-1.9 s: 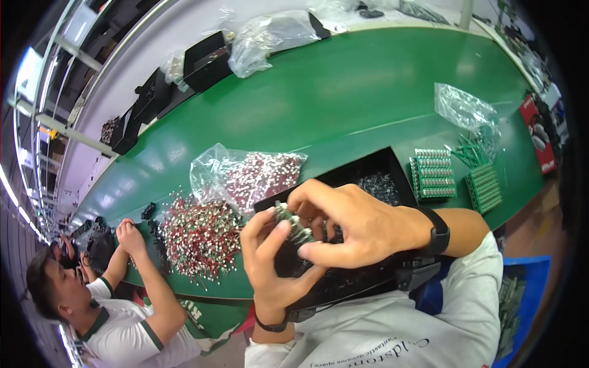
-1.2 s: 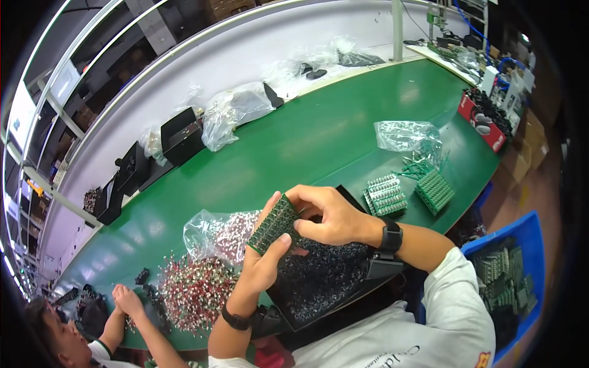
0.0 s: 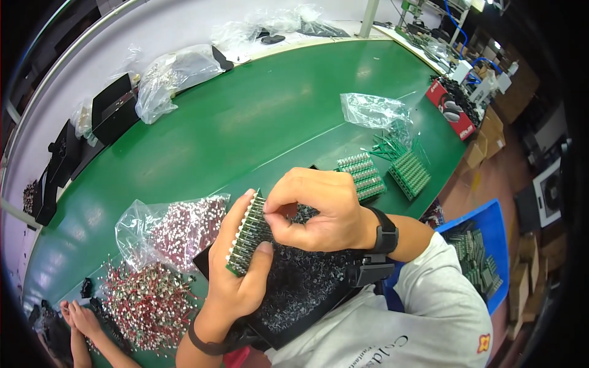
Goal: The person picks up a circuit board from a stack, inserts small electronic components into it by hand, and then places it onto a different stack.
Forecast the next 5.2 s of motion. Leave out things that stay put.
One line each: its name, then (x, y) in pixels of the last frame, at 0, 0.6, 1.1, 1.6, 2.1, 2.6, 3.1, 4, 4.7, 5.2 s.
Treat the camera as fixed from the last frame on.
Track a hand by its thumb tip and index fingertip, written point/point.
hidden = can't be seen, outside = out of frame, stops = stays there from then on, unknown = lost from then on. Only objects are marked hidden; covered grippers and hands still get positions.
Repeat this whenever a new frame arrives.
left hand: (261, 244)/(244, 194) (256, 237)/(237, 190) (261, 240)/(242, 194) (262, 241)/(243, 193) (256, 237)/(234, 188) (264, 238)/(244, 190) (262, 239)/(244, 190) (256, 237)/(234, 189) (263, 245)/(256, 194) (271, 249)/(257, 196)
right hand: (272, 213)/(272, 205) (274, 210)/(275, 201) (270, 212)/(275, 203) (267, 213)/(264, 206) (266, 223)/(265, 212) (265, 223)/(264, 217) (271, 219)/(275, 218) (270, 229)/(275, 225) (268, 235)/(267, 228) (268, 240)/(261, 234)

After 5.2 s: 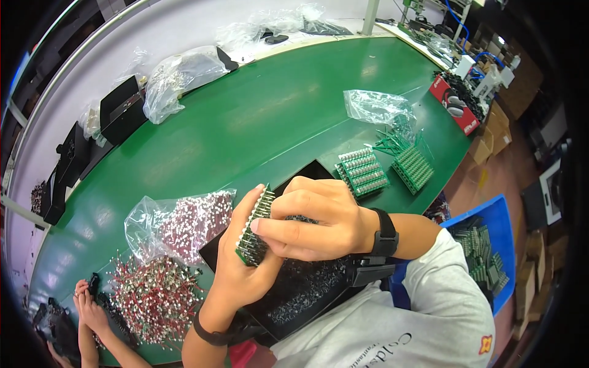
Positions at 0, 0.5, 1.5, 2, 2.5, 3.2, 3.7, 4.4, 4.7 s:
green circuit board: (255, 226) (255, 225) (257, 221) (267, 223) (256, 223) (262, 223) (255, 223) (256, 224) (262, 224)
left hand: (275, 239)/(261, 188) (274, 237)/(259, 186) (272, 233)/(262, 190) (278, 237)/(269, 190) (291, 248)/(257, 183) (289, 245)/(257, 179) (282, 239)/(254, 182) (284, 242)/(252, 181) (287, 245)/(258, 181)
right hand: (271, 229)/(263, 222) (269, 229)/(265, 225) (272, 231)/(272, 227) (269, 232)/(269, 231) (271, 246)/(264, 240) (269, 251)/(264, 246) (271, 243)/(269, 238) (276, 250)/(263, 240) (269, 243)/(265, 238)

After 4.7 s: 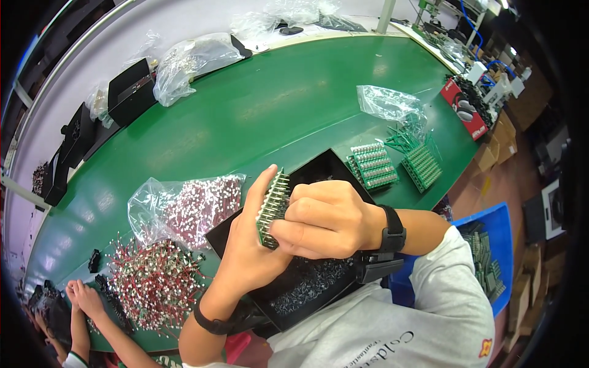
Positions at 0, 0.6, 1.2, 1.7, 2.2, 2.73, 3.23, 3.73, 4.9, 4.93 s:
green circuit board: (273, 209) (280, 214) (263, 236) (266, 225) (268, 231) stops
left hand: (297, 233)/(273, 165) (301, 254)/(280, 166) (229, 236)/(270, 172) (241, 232)/(264, 167) (255, 240)/(270, 169) (228, 240)/(261, 162) (247, 248)/(266, 166) (235, 246)/(261, 164) (246, 248)/(261, 164) (245, 248)/(262, 165)
right hand: (281, 229)/(279, 222) (285, 228)/(286, 225) (282, 237)/(279, 237) (278, 248)/(282, 242) (280, 251)/(276, 251) (277, 244)/(277, 242) (277, 234)/(276, 234) (278, 231)/(273, 230) (280, 232)/(277, 230) (281, 232)/(278, 231)

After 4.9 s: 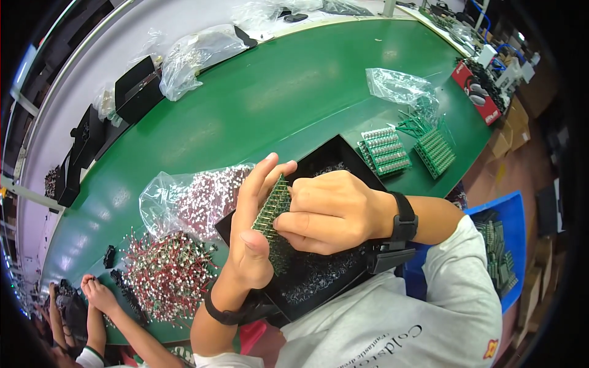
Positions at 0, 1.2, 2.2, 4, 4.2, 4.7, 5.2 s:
left hand: (248, 240)/(267, 154) (231, 231)/(261, 152) (218, 220)/(260, 153) (190, 223)/(235, 150) (190, 222)/(231, 150) (195, 224)/(231, 154) (197, 226)/(235, 154)
right hand: (289, 222)/(285, 221) (290, 211)/(285, 210) (298, 200)/(295, 197) (294, 206)/(289, 198) (291, 204)/(287, 197) (293, 208)/(290, 202) (294, 209)/(291, 204)

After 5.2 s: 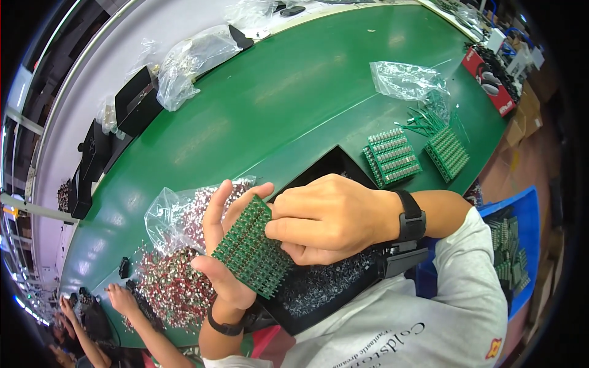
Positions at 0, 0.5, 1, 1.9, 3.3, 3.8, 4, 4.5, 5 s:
green circuit board: (255, 247) (255, 248) (261, 242) (241, 215) hidden (278, 238) (262, 248) (267, 253) (266, 251)
left hand: (185, 267)/(224, 179) (184, 268)/(229, 178) (195, 264)/(240, 173) (198, 236)/(216, 173) (226, 134)/(267, 131) (235, 266)/(251, 167) (204, 265)/(242, 171) (243, 278)/(256, 172) (241, 276)/(251, 171)
right hand: (288, 233)/(284, 231) (292, 231)/(290, 229) (295, 244)/(287, 236) (275, 252)/(280, 242) (272, 272)/(285, 249) (299, 267)/(309, 257) (290, 258)/(288, 255) (293, 265)/(295, 263) (287, 264)/(290, 265)

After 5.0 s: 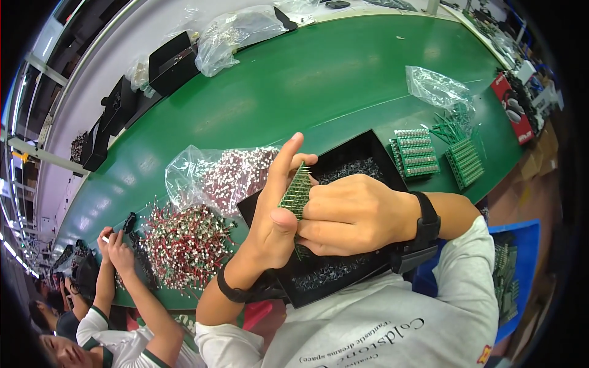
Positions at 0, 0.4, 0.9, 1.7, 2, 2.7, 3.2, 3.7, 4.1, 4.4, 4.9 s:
green circuit board: (296, 207) (290, 210) (281, 211) (278, 208) (273, 207) (279, 198) (276, 195) (277, 193) stops
left hand: (275, 219)/(290, 135) (245, 211)/(281, 134) (207, 201)/(273, 134) (198, 190)/(261, 135) (196, 188)/(253, 133) (209, 188)/(280, 147) (205, 176)/(277, 140) (208, 181)/(280, 142) (219, 181)/(286, 141) (227, 183)/(288, 142) (232, 182)/(281, 138)
right hand: (309, 228)/(313, 228) (316, 219)/(325, 219) (305, 220)/(304, 213) (330, 192)/(324, 194) (321, 205)/(320, 200) (324, 204)/(325, 197) (323, 199)/(320, 194) (324, 195)/(321, 190) (317, 205)/(310, 196) (319, 203)/(319, 197) (316, 203)/(311, 198)

